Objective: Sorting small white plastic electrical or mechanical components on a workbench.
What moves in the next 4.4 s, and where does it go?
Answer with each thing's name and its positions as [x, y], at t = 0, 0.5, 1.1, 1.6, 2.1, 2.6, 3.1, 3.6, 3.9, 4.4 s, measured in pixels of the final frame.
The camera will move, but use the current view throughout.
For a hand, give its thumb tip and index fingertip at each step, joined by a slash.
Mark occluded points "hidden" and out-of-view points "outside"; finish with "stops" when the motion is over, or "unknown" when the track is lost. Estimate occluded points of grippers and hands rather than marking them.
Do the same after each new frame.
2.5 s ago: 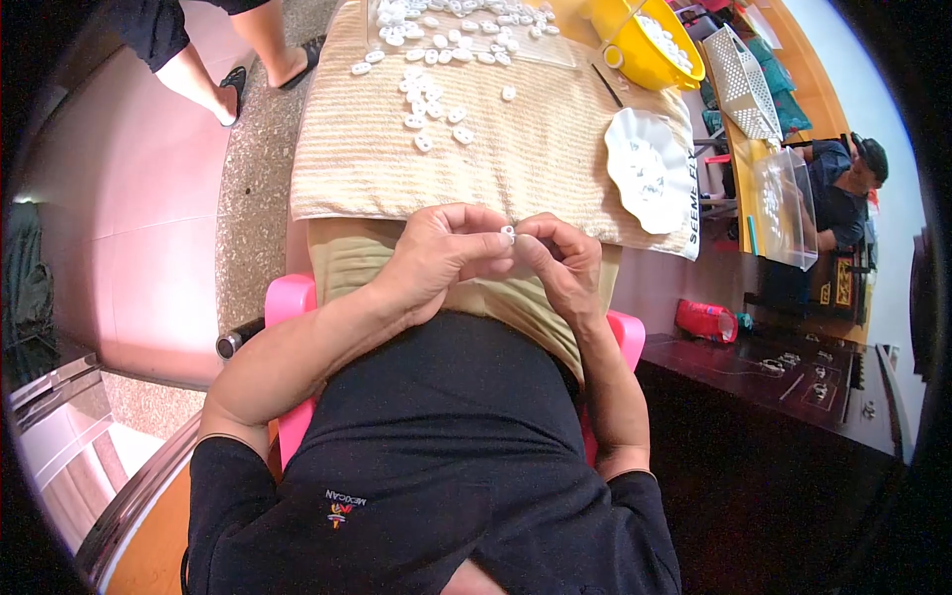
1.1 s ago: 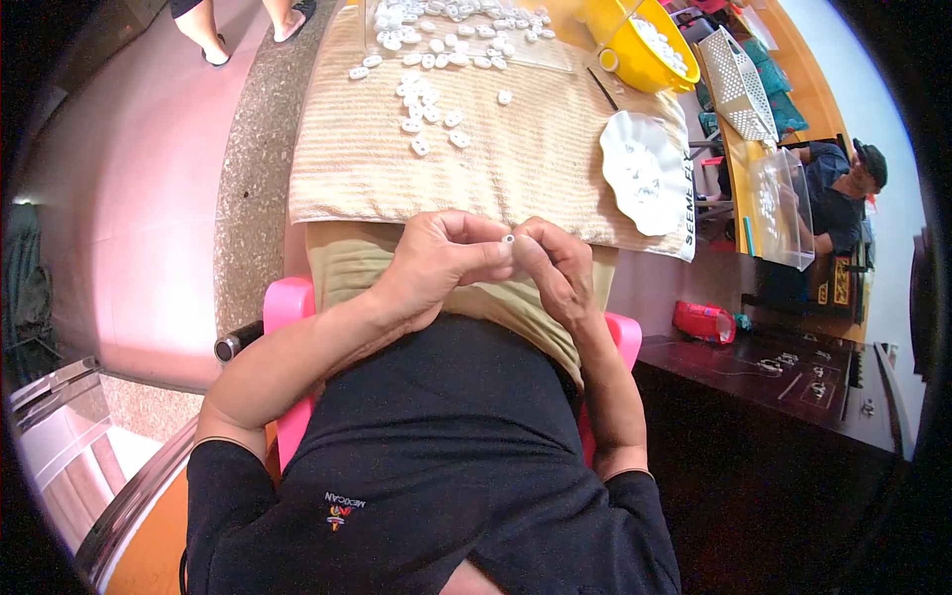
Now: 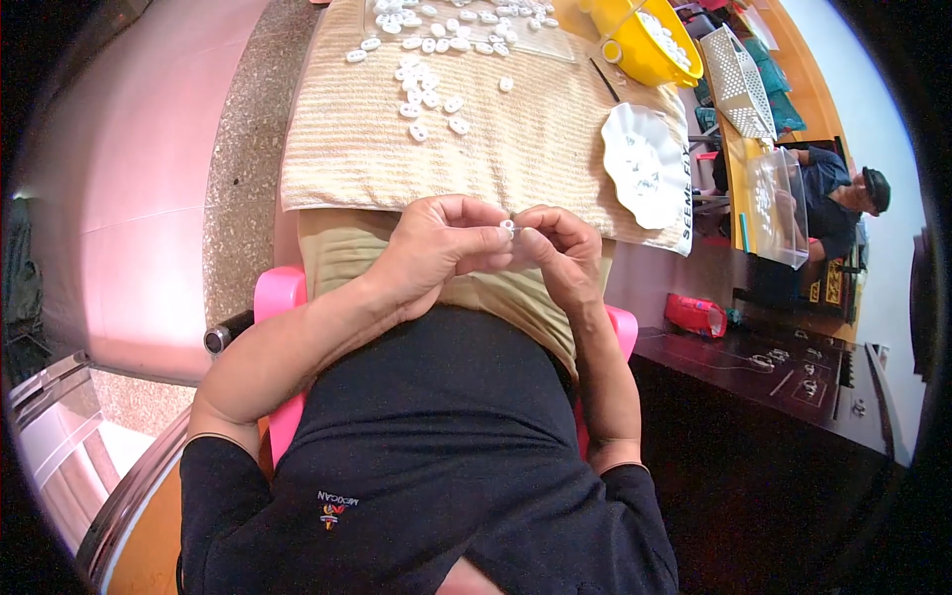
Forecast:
small white plastic plunger insert: [507, 228] [507, 226] [496, 207] [485, 184] [480, 177] stops
white oval two-hole plastic shell: [428, 82] [428, 82] [428, 82] [428, 82] [428, 91] [467, 91] hidden hidden hidden [507, 161]
left hand: [503, 231]/[504, 223] [502, 230]/[502, 220] [493, 210]/[493, 202] [480, 188]/[480, 176] [477, 181]/[476, 170] [476, 183]/[476, 173] [476, 184]/[476, 172] [478, 187]/[477, 177] [476, 184]/[475, 175] [470, 185]/[471, 173]
right hand: [525, 231]/[516, 223] [521, 232]/[516, 228] [548, 177]/[544, 174] [471, 83]/[470, 75] [446, 93]/[450, 81] [481, 96]/[481, 87] [505, 110]/[505, 110] [517, 124]/[512, 119] [515, 135]/[506, 124] [509, 173]/[501, 148]

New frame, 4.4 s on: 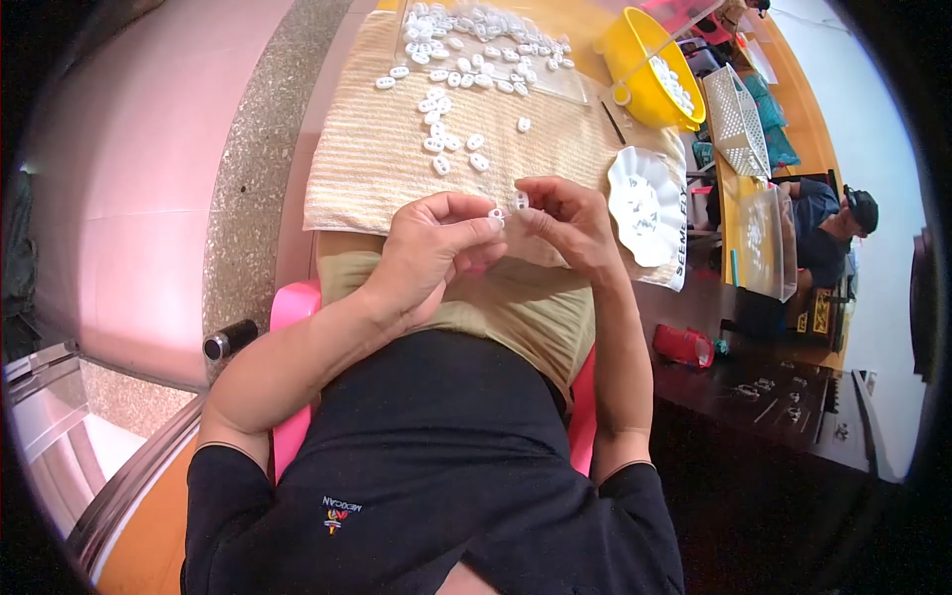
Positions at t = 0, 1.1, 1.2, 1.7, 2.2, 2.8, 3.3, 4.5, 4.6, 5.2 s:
small white plastic plunger insert: [495, 217] [498, 225] [498, 225] [501, 229] [502, 229] [505, 236] stops
white oval two-hole plastic shell: [522, 201] [517, 224] [517, 224] [512, 230] stops
left hand: [489, 222]/[490, 211] [494, 229]/[495, 219] [494, 229]/[495, 220] [497, 233]/[498, 223] [496, 235]/[499, 225] [499, 241]/[501, 232] [493, 230]/[496, 228] [495, 239]/[493, 247] stops
right hand: [522, 212]/[515, 187] [516, 239]/[510, 208] [516, 240]/[510, 208] [512, 244]/[506, 215] [512, 246]/[506, 217] [512, 252]/[507, 225] [512, 250]/[507, 222] [503, 261]/[505, 233] stops

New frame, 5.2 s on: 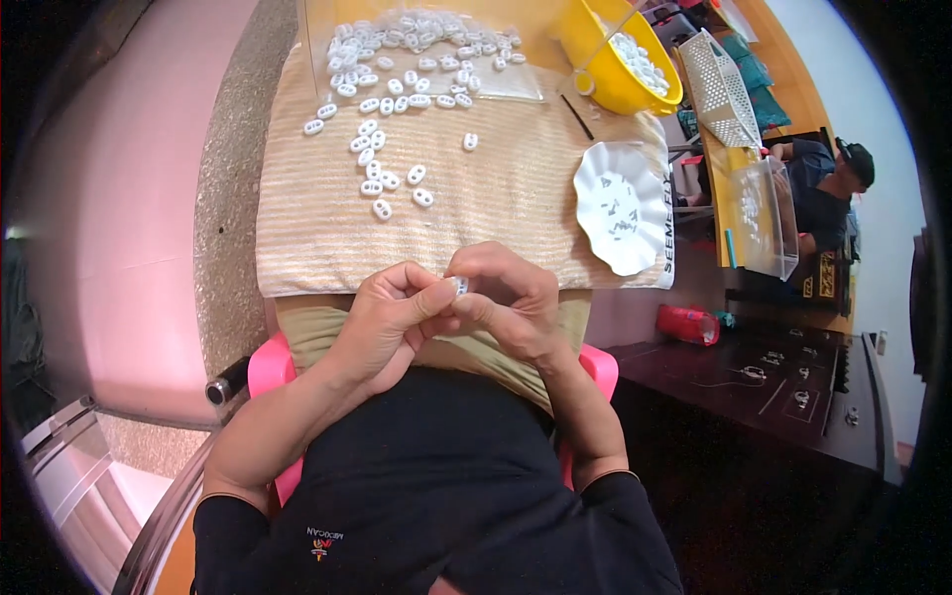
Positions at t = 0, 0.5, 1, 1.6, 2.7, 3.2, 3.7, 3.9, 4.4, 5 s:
handful of small white plastic inserts: hidden hidden hidden hidden hidden hidden hidden hidden [507, 39] [485, 179]
left hand: [442, 286]/[441, 291] [452, 291]/[452, 291] [450, 287]/[451, 285] [455, 290]/[454, 289] [461, 291]/[462, 289] stops
right hand: [457, 304]/[455, 275] [666, 153]/[671, 144] [657, 88]/[658, 79] [505, 149]/[506, 134] [472, 74]/[474, 62] [468, 38]/[473, 20] [451, 35]/[453, 27] [465, 37]/[464, 30] [504, 45]/[501, 38] [499, 182]/[491, 173]

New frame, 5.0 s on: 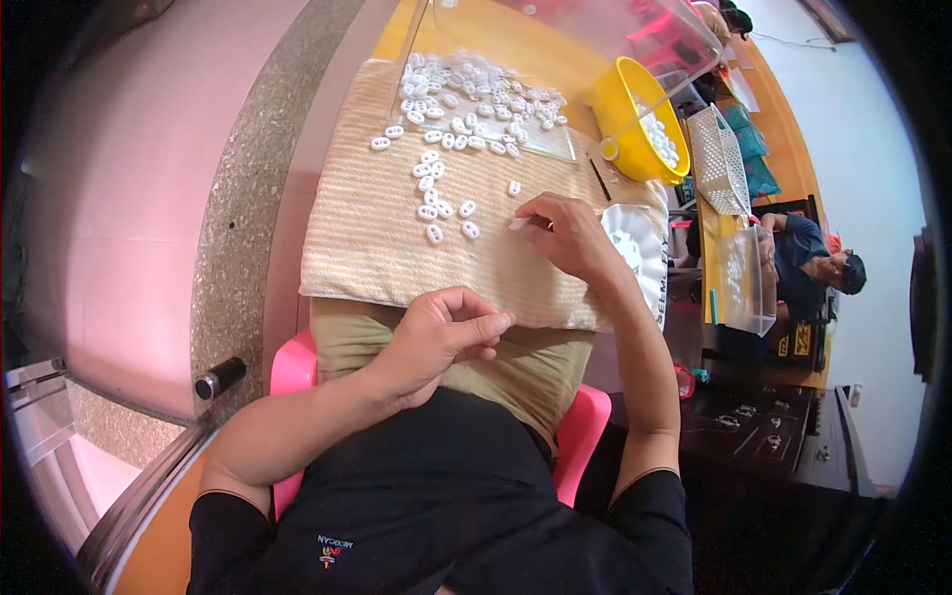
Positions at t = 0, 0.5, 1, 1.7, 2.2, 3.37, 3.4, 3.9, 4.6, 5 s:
left hand: [501, 321]/[499, 319] [498, 315]/[497, 315] [497, 317]/[495, 318] [499, 314]/[494, 316] [490, 303]/[487, 294] [501, 327]/[495, 319] [500, 327]/[494, 318] [500, 327]/[495, 319] [498, 322]/[495, 317] [491, 319]/[487, 313]
right hand: [532, 227]/[525, 219] [538, 246]/[536, 234] [534, 245]/[531, 231] [541, 261]/[532, 241] [498, 311]/[489, 296] [613, 269]/[615, 262] [620, 266]/[623, 258] [632, 255]/[630, 244] [641, 256]/[638, 248] [599, 277]/[598, 276]

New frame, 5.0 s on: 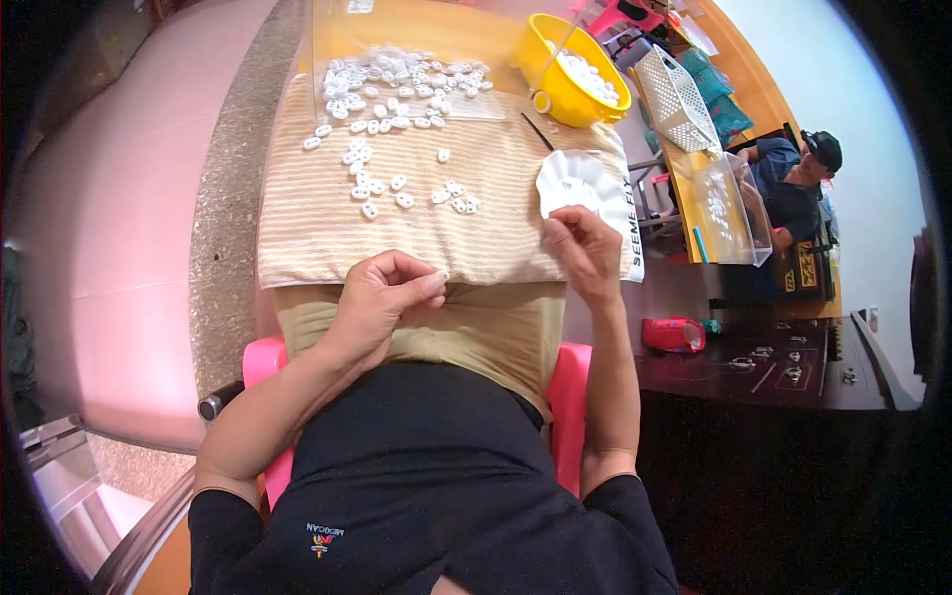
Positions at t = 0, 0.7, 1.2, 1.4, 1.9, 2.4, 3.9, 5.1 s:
right hand: [550, 223]/[550, 222] [488, 258]/[485, 255] [453, 269]/[451, 263] [448, 270]/[450, 260] [451, 270]/[451, 260] [451, 267]/[452, 259] [452, 269]/[447, 267] [445, 263]/[438, 268]

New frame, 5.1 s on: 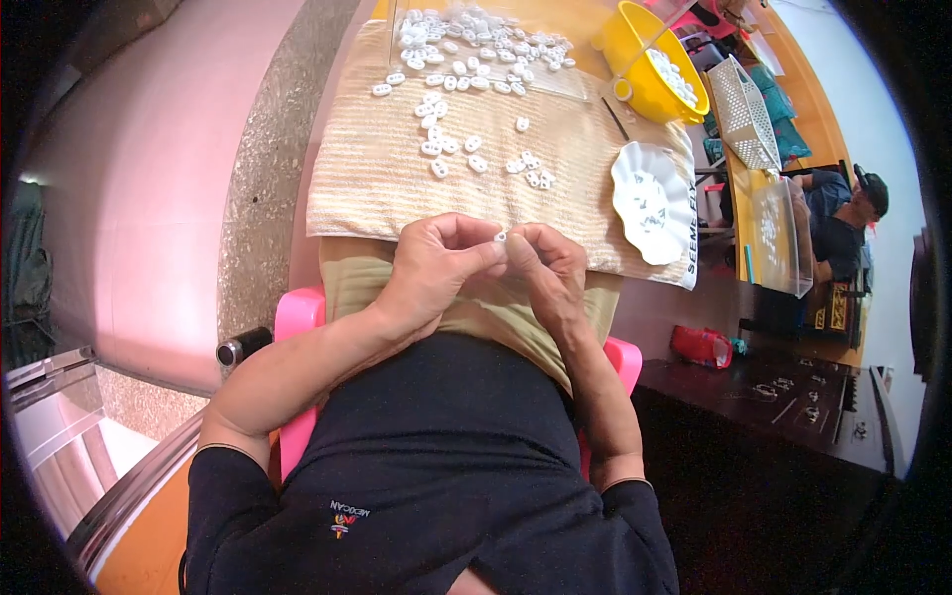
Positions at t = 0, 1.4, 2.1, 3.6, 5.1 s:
white oval two-hole plastic shell: [478, 164] [478, 164] [489, 164] [542, 205] [536, 221]
small white plastic plunger insert: [500, 237] [500, 225] [494, 216] [491, 219] [494, 226]
left hand: [499, 247]/[499, 237] [498, 233]/[495, 222] [490, 223]/[487, 211] [486, 227]/[486, 213] [489, 234]/[491, 221]
right hand: [513, 237]/[503, 242] [516, 179]/[516, 170] [493, 177]/[496, 166] [547, 210]/[545, 197] [535, 233]/[530, 210]

